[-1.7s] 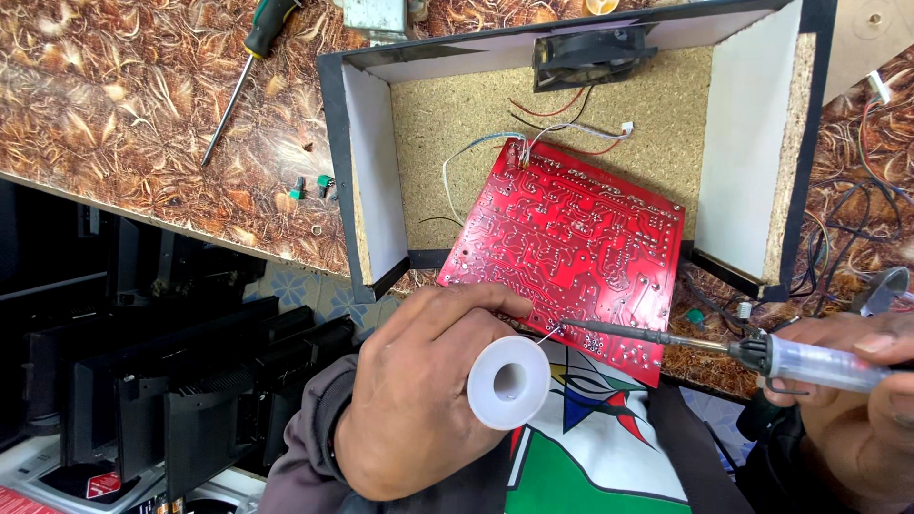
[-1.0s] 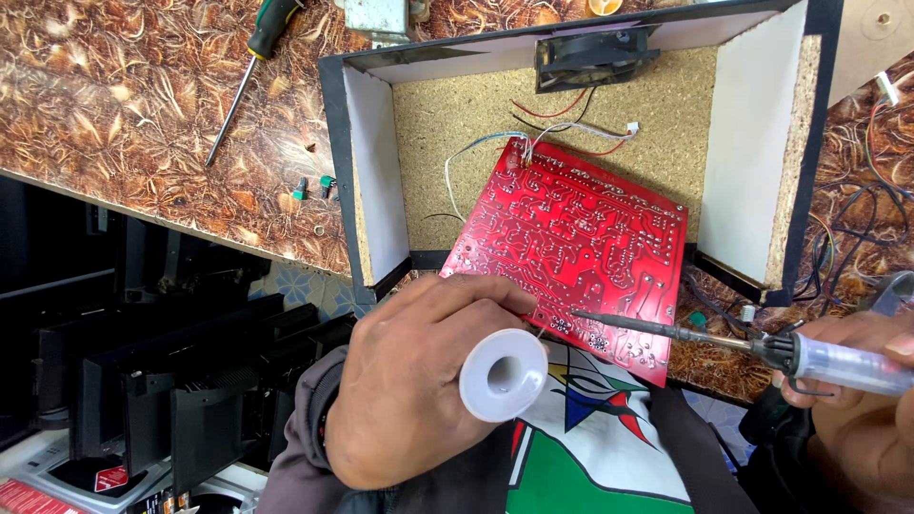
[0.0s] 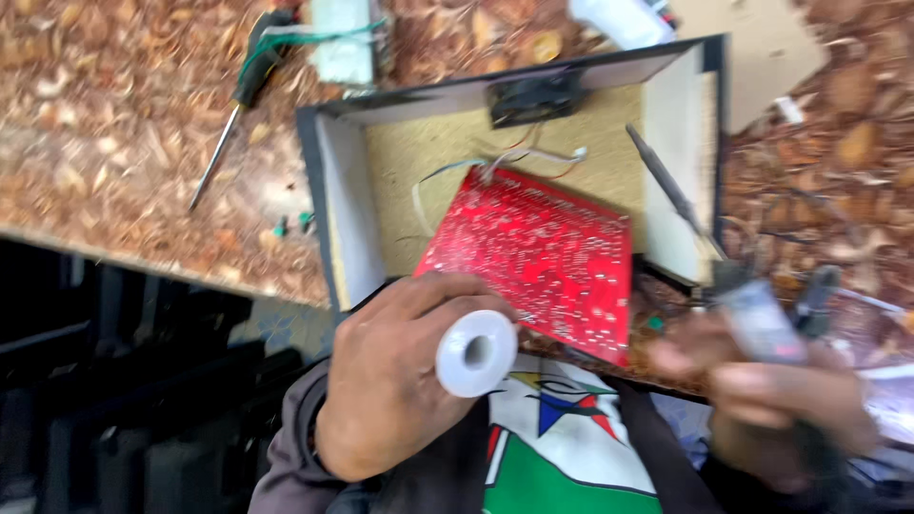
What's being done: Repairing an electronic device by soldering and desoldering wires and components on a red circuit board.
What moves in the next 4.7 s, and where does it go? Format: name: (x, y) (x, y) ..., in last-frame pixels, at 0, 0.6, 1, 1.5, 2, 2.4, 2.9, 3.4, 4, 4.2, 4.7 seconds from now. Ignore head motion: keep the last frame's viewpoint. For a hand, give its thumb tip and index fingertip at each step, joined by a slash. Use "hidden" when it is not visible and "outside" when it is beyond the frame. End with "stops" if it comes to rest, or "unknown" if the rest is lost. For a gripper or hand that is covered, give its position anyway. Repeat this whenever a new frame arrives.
soldering iron: (751, 311) (588, 290) (659, 290) (794, 333) (735, 321) (729, 313) (723, 308) (721, 301) stops
white solder wire spool: (476, 353) (467, 323) (464, 317) (472, 332) (477, 341) (485, 342) (485, 342) (486, 345) (488, 352) stops
red circuit board: (531, 260) (586, 258) (569, 249) (550, 271) (529, 269) stops
left hand: (494, 347)/(506, 314) (520, 324)/(517, 304) (525, 312)/(506, 293) (508, 343)/(498, 310) (493, 342)/(490, 313) (490, 341)/(489, 309) (490, 340)/(489, 309) (492, 338)/(489, 315) (491, 341)/(496, 320) stops
right hand: (738, 345)/(701, 327) (564, 360)/(553, 337) (603, 367)/(633, 325) (881, 380)/(832, 323) (813, 327)/(780, 311) (795, 310)/(770, 302) (789, 301)/(761, 295) (786, 295)/(758, 290) (780, 288)/(757, 286) (785, 288)/(759, 283) (784, 280)/(759, 280)

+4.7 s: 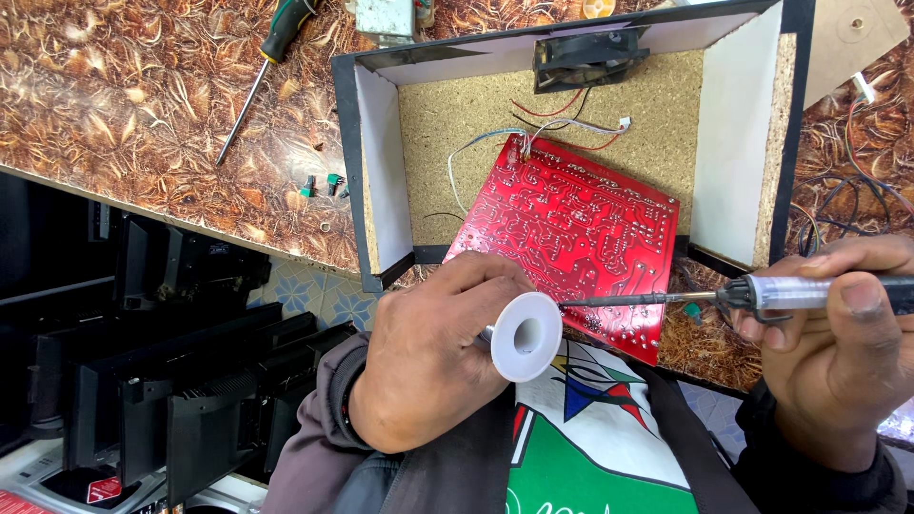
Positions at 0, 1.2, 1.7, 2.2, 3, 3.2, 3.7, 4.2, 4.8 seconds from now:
soldering iron: (774, 293) (717, 317) (728, 272) (712, 266) (729, 257) (729, 257) (725, 268) (744, 292) (838, 327)
white solder wire spool: (524, 337) (508, 298) (302, 240) (296, 115) (326, 59) stops
red circuit board: (568, 246) (585, 229) (637, 216) (579, 220) (593, 209) (594, 210) (598, 220) (605, 228) (591, 215)
left hand: (528, 324)/(535, 306) (545, 304)/(546, 272) (378, 216)/(350, 205) (330, 120)/(294, 98) (352, 200)/(255, 158) (563, 306)/(549, 280) (589, 263)/(578, 270) (581, 269)/(568, 275) (567, 269)/(557, 279)
right hand: (856, 280)/(822, 278) (675, 378)/(685, 338) (684, 322)/(686, 297) (654, 297)/(669, 294) (673, 286)/(680, 286) (674, 286)/(680, 286) (669, 293)/(674, 295) (702, 347)/(728, 307) outside/(872, 324)

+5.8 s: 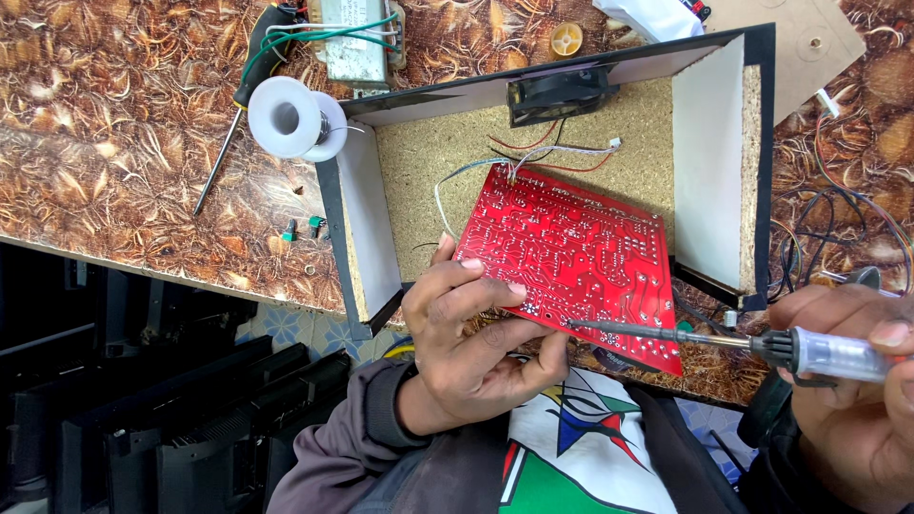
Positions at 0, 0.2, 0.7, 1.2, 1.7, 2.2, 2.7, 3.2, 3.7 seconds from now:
soldering iron: (817, 353) (819, 350) (819, 349) (864, 342) (862, 341) (830, 323) (826, 319) (837, 306) outside
red circuit board: (567, 263) (567, 263) (566, 262) (567, 263) (568, 264) (567, 264) (566, 265) (579, 262) (605, 268)
left hand: (564, 331)/(540, 329) (565, 330)/(541, 329) (564, 327)/(543, 329) (564, 329)/(541, 332) (567, 331)/(543, 329) (569, 333)/(544, 330) (567, 333)/(543, 331) (573, 327)/(545, 337) (581, 325)/(567, 325)
right hand: (904, 369)/(849, 366) (909, 372)/(870, 339) (908, 372)/(870, 337) (878, 389)/(872, 351) (890, 391)/(850, 340) (882, 407)/(822, 329) (879, 400)/(822, 325) outside outside

